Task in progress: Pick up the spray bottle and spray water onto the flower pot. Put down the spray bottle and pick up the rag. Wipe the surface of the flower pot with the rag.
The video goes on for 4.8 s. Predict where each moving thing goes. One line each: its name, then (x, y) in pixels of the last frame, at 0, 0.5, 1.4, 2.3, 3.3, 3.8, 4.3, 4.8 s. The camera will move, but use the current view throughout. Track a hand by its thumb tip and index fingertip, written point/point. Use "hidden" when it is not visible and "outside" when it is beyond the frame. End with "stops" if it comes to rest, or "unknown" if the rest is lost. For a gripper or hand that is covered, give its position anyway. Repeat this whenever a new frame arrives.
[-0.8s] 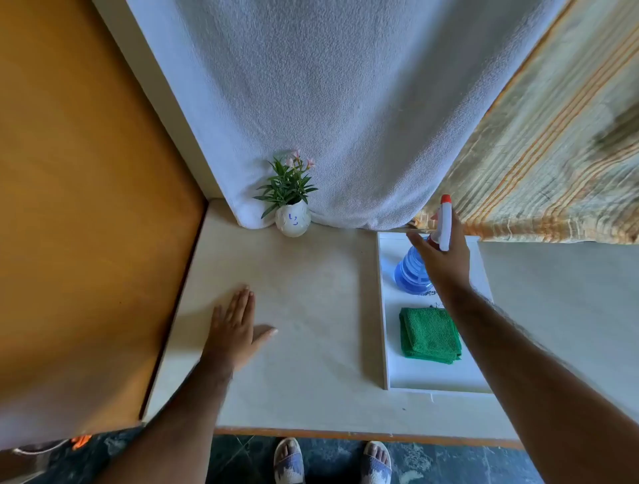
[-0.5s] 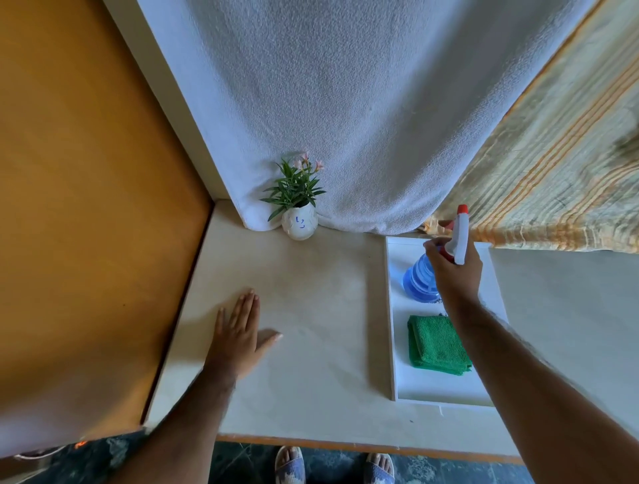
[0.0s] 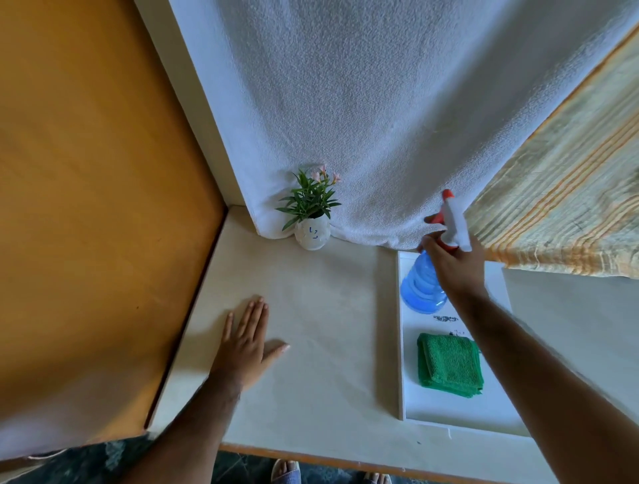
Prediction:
blue spray bottle: (428, 273) (352, 315) (345, 308) (437, 265) (448, 271) stops
green rag: (449, 363) (449, 363) (449, 363) (449, 363) (449, 363) (450, 360) (445, 346) (321, 264)
right hand: (427, 242)/(426, 224) (318, 264)/(328, 272) (318, 257)/(326, 266) (448, 222)/(457, 212) (446, 289)/(487, 266) (433, 396)/(449, 346) (457, 374)/(447, 336) (347, 279)/(330, 254)

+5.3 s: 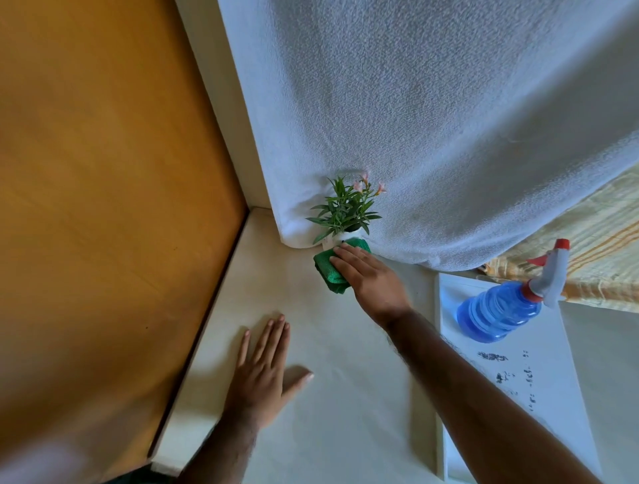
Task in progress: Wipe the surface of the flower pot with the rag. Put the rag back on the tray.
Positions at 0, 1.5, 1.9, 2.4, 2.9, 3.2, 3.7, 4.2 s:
green rag: (338, 265) (339, 263) (334, 264) (339, 261) (343, 274) (362, 295) (506, 380) (509, 410)
right hand: (351, 272)/(337, 259) (354, 270)/(337, 254) (346, 274)/(330, 260) (354, 268)/(337, 257) (360, 283)/(341, 268) (378, 302)/(358, 283) (506, 393)/(496, 357) (462, 427)/(487, 374)

